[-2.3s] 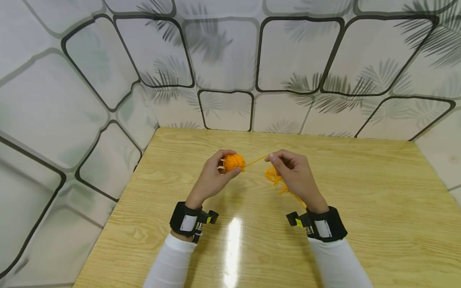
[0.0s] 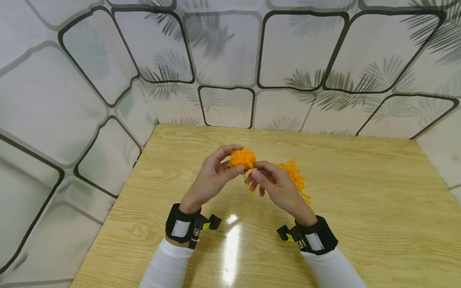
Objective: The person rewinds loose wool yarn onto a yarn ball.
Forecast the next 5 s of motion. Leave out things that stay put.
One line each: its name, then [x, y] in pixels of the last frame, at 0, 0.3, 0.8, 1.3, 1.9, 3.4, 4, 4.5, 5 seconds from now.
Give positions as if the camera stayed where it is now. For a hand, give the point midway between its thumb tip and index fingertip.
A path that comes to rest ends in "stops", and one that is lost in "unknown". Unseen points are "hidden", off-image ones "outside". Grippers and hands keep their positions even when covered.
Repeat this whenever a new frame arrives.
orange yarn ball: [243, 159] [244, 159] [243, 159] [244, 161] [247, 172] [228, 137] [228, 141] [246, 159] [263, 181]
left hand: [242, 159] [242, 158] [242, 159] [243, 160] [241, 169] [228, 136] [233, 137] [250, 156] [265, 178]
right hand: [251, 171] [245, 182] [245, 181] [247, 182] [260, 177] [253, 190] [264, 197] [278, 180] [286, 144]

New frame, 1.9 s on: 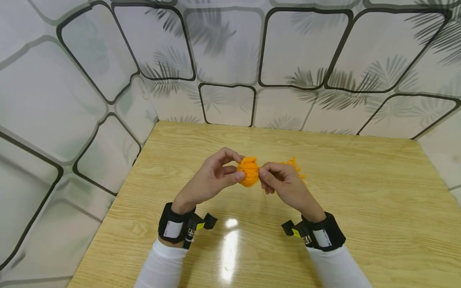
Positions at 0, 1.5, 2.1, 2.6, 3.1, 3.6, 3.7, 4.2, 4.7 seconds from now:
orange yarn ball: [248, 171] [229, 135] [229, 140] [247, 158] [264, 180] [272, 197] [272, 197] [264, 177] [263, 169]
loose orange yarn: [293, 168] [287, 172] [288, 173] [286, 172] [294, 178] [295, 179] [293, 181] [307, 176] [299, 175]
left hand: [242, 168] [229, 135] [234, 136] [251, 155] [266, 178] [274, 196] [272, 197] [263, 180] [265, 171]
right hand: [261, 177] [253, 189] [265, 196] [280, 179] [289, 144] [282, 141] [279, 146] [264, 169] [260, 183]

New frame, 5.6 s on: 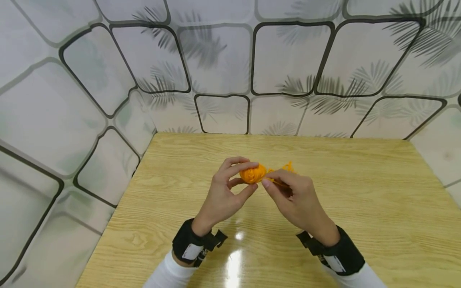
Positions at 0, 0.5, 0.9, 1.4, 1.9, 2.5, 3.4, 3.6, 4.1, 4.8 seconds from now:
orange yarn ball: [253, 173] [260, 186] [261, 185] [254, 176] [250, 168] [241, 160] [251, 178] [257, 186] [265, 198] [243, 165]
loose orange yarn: [287, 170] [274, 172] [277, 192] [271, 193] [291, 176] [287, 176] [282, 186] [278, 187] [285, 185] [293, 176]
left hand: [257, 176] [263, 186] [260, 180] [254, 177] [250, 170] [244, 163] [254, 179] [260, 186] [265, 198] [242, 167]
right hand: [264, 183] [262, 174] [261, 168] [256, 169] [250, 179] [249, 195] [264, 178] [266, 167] [266, 151] [257, 179]

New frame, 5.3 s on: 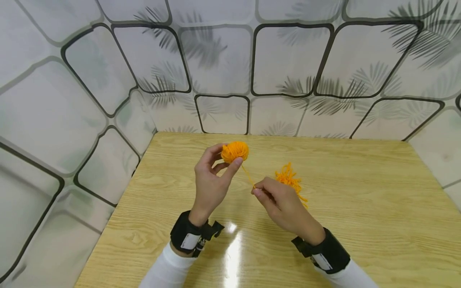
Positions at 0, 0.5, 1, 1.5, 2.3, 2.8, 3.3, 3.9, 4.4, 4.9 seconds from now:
orange yarn ball: [235, 152] [241, 163] [246, 171] [252, 184] [254, 184] [251, 174] [248, 166] [243, 161] [243, 166] [247, 175]
loose orange yarn: [289, 178] [285, 174] [275, 206] [279, 203] [279, 204] [277, 208] [271, 215] [266, 217] stops
left hand: [235, 154] [243, 164] [250, 171] [255, 184] [254, 184] [251, 176] [248, 165] [245, 160] [248, 166] [250, 175]
right hand: [254, 194] [260, 193] [265, 180] [265, 167] [259, 165] [255, 174] [252, 181] [252, 192] [257, 194] [261, 188]

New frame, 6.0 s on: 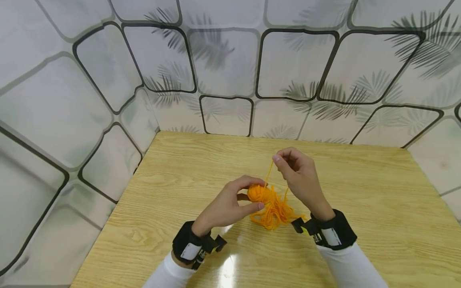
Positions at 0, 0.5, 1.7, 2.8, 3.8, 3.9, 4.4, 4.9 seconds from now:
orange yarn ball: [261, 194] [262, 193] [246, 165] [247, 171] [257, 188] [259, 189] stops
loose orange yarn: [274, 214] [275, 214] [266, 219] [267, 218] [273, 213] stops
left hand: [264, 194] [264, 193] [248, 165] [251, 171] [262, 189] [262, 190] [263, 194] [262, 189]
right hand: [275, 161] [272, 162] [254, 190] [258, 192] [274, 157] [274, 154] [275, 151] [270, 159]

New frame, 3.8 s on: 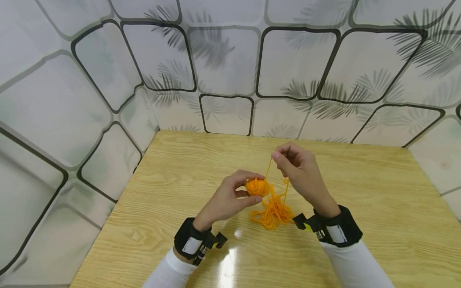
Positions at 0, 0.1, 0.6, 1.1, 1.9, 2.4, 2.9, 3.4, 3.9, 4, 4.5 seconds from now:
orange yarn ball: [257, 188] [259, 189] [261, 194] [261, 191] [247, 166] [242, 163] [245, 170] [251, 178] [252, 185] [252, 186] [256, 192]
loose orange yarn: [274, 213] [274, 213] [273, 214] [273, 214] [269, 216] [262, 219] [265, 219] [270, 213] stops
left hand: [262, 189] [263, 190] [263, 194] [262, 189] [249, 166] [244, 162] [248, 168] [254, 178] [257, 185] [257, 186] [260, 194]
right hand: [274, 157] [275, 154] [275, 150] [271, 158] [257, 190] [253, 202] [260, 198] [265, 182] [268, 169] [268, 165] [272, 152]

